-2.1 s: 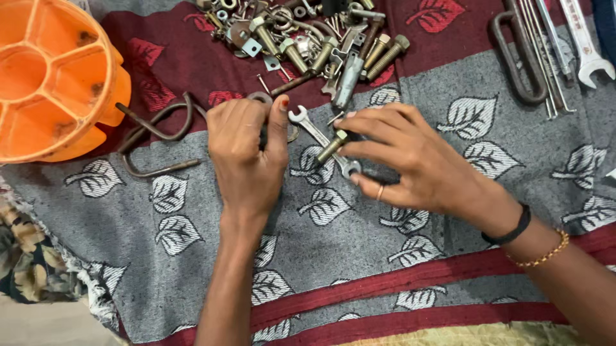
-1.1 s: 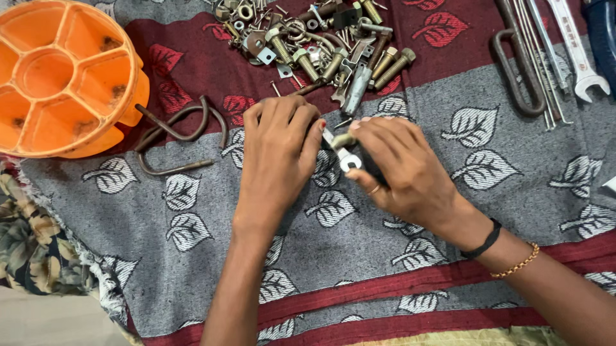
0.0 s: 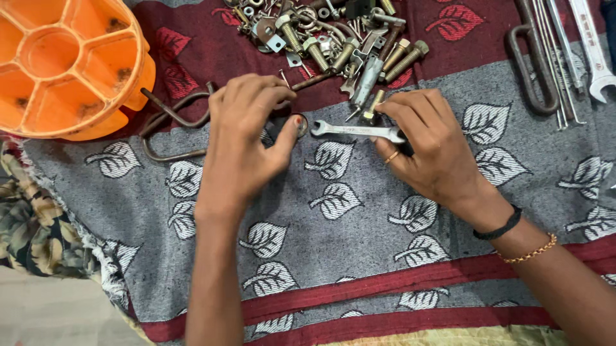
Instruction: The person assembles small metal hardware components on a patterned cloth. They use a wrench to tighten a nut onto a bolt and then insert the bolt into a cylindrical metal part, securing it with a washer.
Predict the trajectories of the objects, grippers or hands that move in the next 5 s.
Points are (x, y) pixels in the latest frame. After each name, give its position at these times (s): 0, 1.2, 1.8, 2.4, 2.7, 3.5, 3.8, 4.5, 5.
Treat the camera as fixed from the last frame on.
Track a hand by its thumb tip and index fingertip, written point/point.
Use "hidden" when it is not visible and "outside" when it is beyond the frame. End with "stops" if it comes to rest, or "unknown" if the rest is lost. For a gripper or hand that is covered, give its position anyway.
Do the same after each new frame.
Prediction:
small silver open-end wrench: (358, 131) (358, 150) stops
thick dark hexagonal sleeve nut: (276, 102) (276, 102) (276, 102) (276, 102) (276, 102) (277, 103) (277, 104) (368, 128) (406, 116)
dull steel washer: (298, 126) (351, 139) (374, 154) (390, 144) (395, 131) (429, 105) (405, 121) (394, 129) (391, 131)
left hand: (298, 124)/(290, 97) (335, 142)/(341, 136) (364, 150)/(371, 149) (375, 162)/(382, 140) (373, 160)/(381, 132) (295, 110)/(301, 97) (275, 116)/(265, 89) (383, 150)/(369, 105) (394, 136)/(403, 93)
right hand: (375, 139)/(382, 109) (379, 155)/(373, 129) (394, 157)/(383, 149) (400, 146)/(377, 128) (406, 135)/(382, 118) (430, 118)/(422, 87) (451, 116)/(434, 73) (400, 150)/(392, 118) (403, 132)/(401, 88)

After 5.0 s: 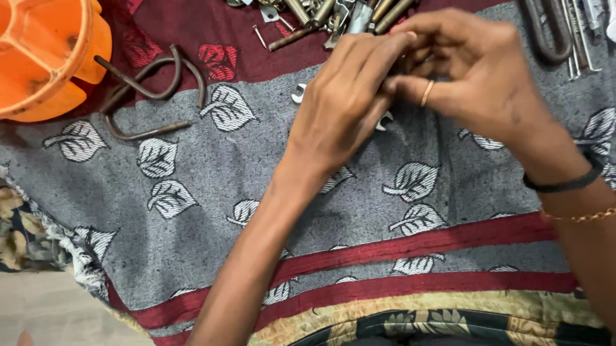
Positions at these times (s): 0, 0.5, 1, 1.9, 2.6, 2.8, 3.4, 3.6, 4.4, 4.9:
thick dark hexagonal sleeve nut: (404, 63) (399, 67) (384, 80) (378, 79) (403, 37) (422, 33) (392, 73) (373, 71) (249, 39) (261, 26)
left hand: (389, 91)/(401, 36) (342, 55)/(330, 33) (332, 68)/(331, 51) (329, 76)/(332, 60) (361, 71)/(358, 44) (362, 64)/(370, 38) (370, 65)/(397, 81) (348, 56)/(384, 74) (216, 14)/(243, 7) (231, 15)/(252, 15)
right hand: (399, 85)/(398, 32) (407, 83)/(402, 47) (387, 102)/(384, 64) (384, 106)/(377, 56) (400, 65)/(389, 25) (434, 55)/(401, 24) (388, 109)/(374, 47) (373, 106)/(360, 46) outside outside

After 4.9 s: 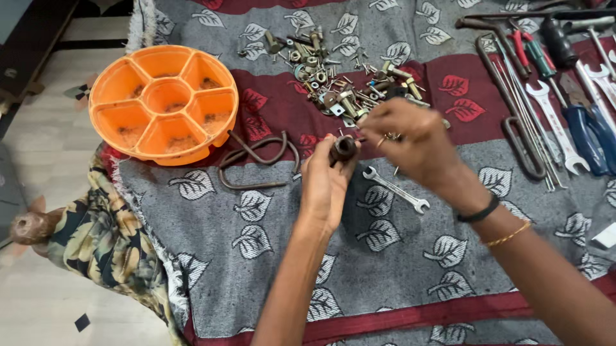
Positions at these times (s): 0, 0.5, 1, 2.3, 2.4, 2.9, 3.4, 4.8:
small silver open-end wrench: (396, 189) (396, 189) (396, 189) (396, 189) (398, 191) (412, 200) (446, 202) (458, 210)
thick dark hexagonal sleeve nut: (344, 148) (342, 157) (349, 150) (374, 169) (387, 178) (364, 171) (356, 167) (355, 169)
bright silver washer: hidden (350, 153) (354, 146) (365, 164) (381, 174) (367, 168) (361, 164) (361, 166)
left hand: (327, 140)/(339, 141) (331, 143)/(344, 145) (335, 140)/(350, 141) (376, 162)/(376, 147) (394, 174)/(381, 145) (376, 166)/(362, 141) (347, 149)/(364, 152) (347, 151)/(364, 155)
right hand: (366, 136)/(363, 126) (356, 166)/(352, 148) (358, 166)/(348, 134) (376, 186)/(362, 150) (393, 203)/(383, 161) (404, 219)/(407, 199) (432, 213)/(431, 207) (454, 172)/(455, 159)

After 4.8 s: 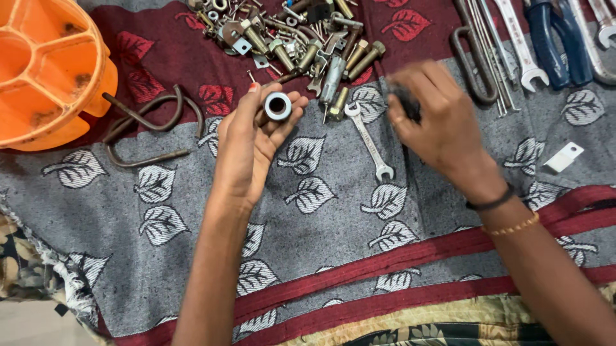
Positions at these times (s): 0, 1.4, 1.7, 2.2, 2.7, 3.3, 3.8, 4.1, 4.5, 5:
small silver open-end wrench: (369, 141) (369, 141) (369, 141) (369, 141) (369, 141) (369, 141) (364, 143) (382, 119) (394, 126) (394, 126)
thick dark hexagonal sleeve nut: (270, 111) (310, 130) (318, 134) hidden hidden hidden (281, 125) (279, 130) (273, 129) (281, 125)
bright silver washer: (277, 106) (317, 125) (323, 129) (337, 114) (316, 113) (293, 113) (293, 121) (292, 125) (288, 126) (294, 122)
long brass hex bolt: (366, 60) (318, 121) (326, 129) (334, 107) (326, 110) (294, 113) (294, 120) (294, 125) (295, 126) (302, 121)
left hand: (252, 88)/(281, 89) (296, 104)/(323, 106) (308, 107)/(331, 110) (335, 133)/(312, 80) (322, 117)/(306, 64) (319, 111)/(280, 79) (324, 126)/(297, 99) (316, 140)/(294, 111) (305, 148)/(292, 113) (312, 144)/(287, 114)
right hand: (393, 94)/(393, 76) (336, 135)/(328, 114) (331, 145)/(327, 117) (347, 132)/(343, 119) (340, 133)/(332, 112) (351, 139)/(364, 102) (357, 146)/(366, 100) (375, 122)/(381, 95) (342, 68)/(346, 54) (217, 4)/outside

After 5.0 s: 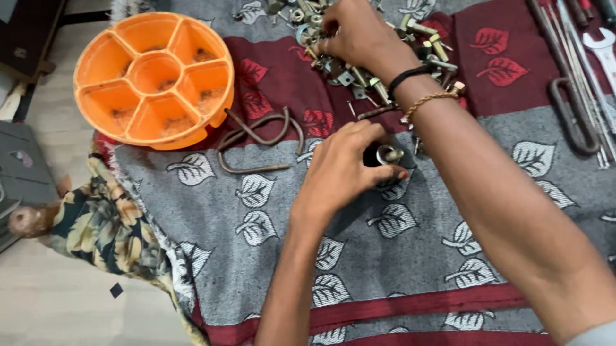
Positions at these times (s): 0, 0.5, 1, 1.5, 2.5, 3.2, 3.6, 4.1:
thick dark hexagonal sleeve nut: (374, 156) (390, 160) hidden hidden hidden hidden hidden hidden
bright silver washer: (387, 155) (403, 159) (451, 156) (475, 173) (419, 163) (430, 163) (427, 159) (424, 154)
long brass hex bolt: (393, 155) (411, 160) (450, 146) (477, 170) (420, 161) (430, 161) (433, 157) (436, 152)
brass hex nut: hidden (375, 64) (484, 142) (500, 131) hidden hidden hidden hidden
rusty brown flat washer: (347, 70) (347, 70) (347, 70) (347, 70) hidden (330, 72) (433, 153) (430, 150)
left hand: (402, 177)/(381, 147) (426, 174)/(411, 138) (453, 162)/(455, 142) (478, 183)/(474, 164) (408, 165)/(419, 144) (431, 163)/(432, 144) (425, 165)/(431, 145) (439, 177)/(435, 129)
right hand: (322, 47)/(328, 34) (391, 70)/(384, 58) (498, 155)/(489, 129) (497, 150)/(496, 122) (340, 51)/(341, 31) (341, 66)/(338, 64) (458, 146)/(446, 136) (449, 151)/(439, 140)

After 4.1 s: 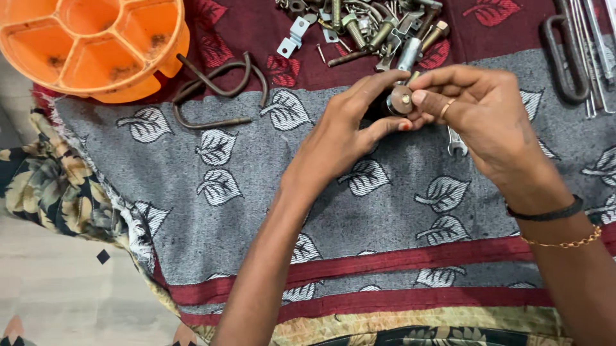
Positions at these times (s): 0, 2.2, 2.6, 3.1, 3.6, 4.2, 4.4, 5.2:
bright silver washer: (394, 102) (390, 104) (389, 108) (388, 112) (387, 117) stops
long brass hex bolt: (406, 99) (395, 101) (402, 102) (405, 102) (391, 112) (391, 107) (391, 107) (389, 112)
rusty brown flat washer: (403, 99) (375, 69) stops
large thin steel ring washer: hidden hidden (403, 112) (399, 109) (385, 119) (384, 114) (383, 113) (380, 117)
left hand: (408, 127)/(406, 72) (398, 110)/(394, 91) (398, 125)/(399, 87) (410, 136)/(410, 79) (399, 135)/(403, 79) (393, 135)/(395, 85) (397, 135)/(395, 84) (394, 137)/(394, 89)
right hand: (423, 98)/(413, 87) outside (420, 91)/(412, 97) (411, 106)/(412, 82) (401, 120)/(400, 99) (396, 116)/(398, 94) stops

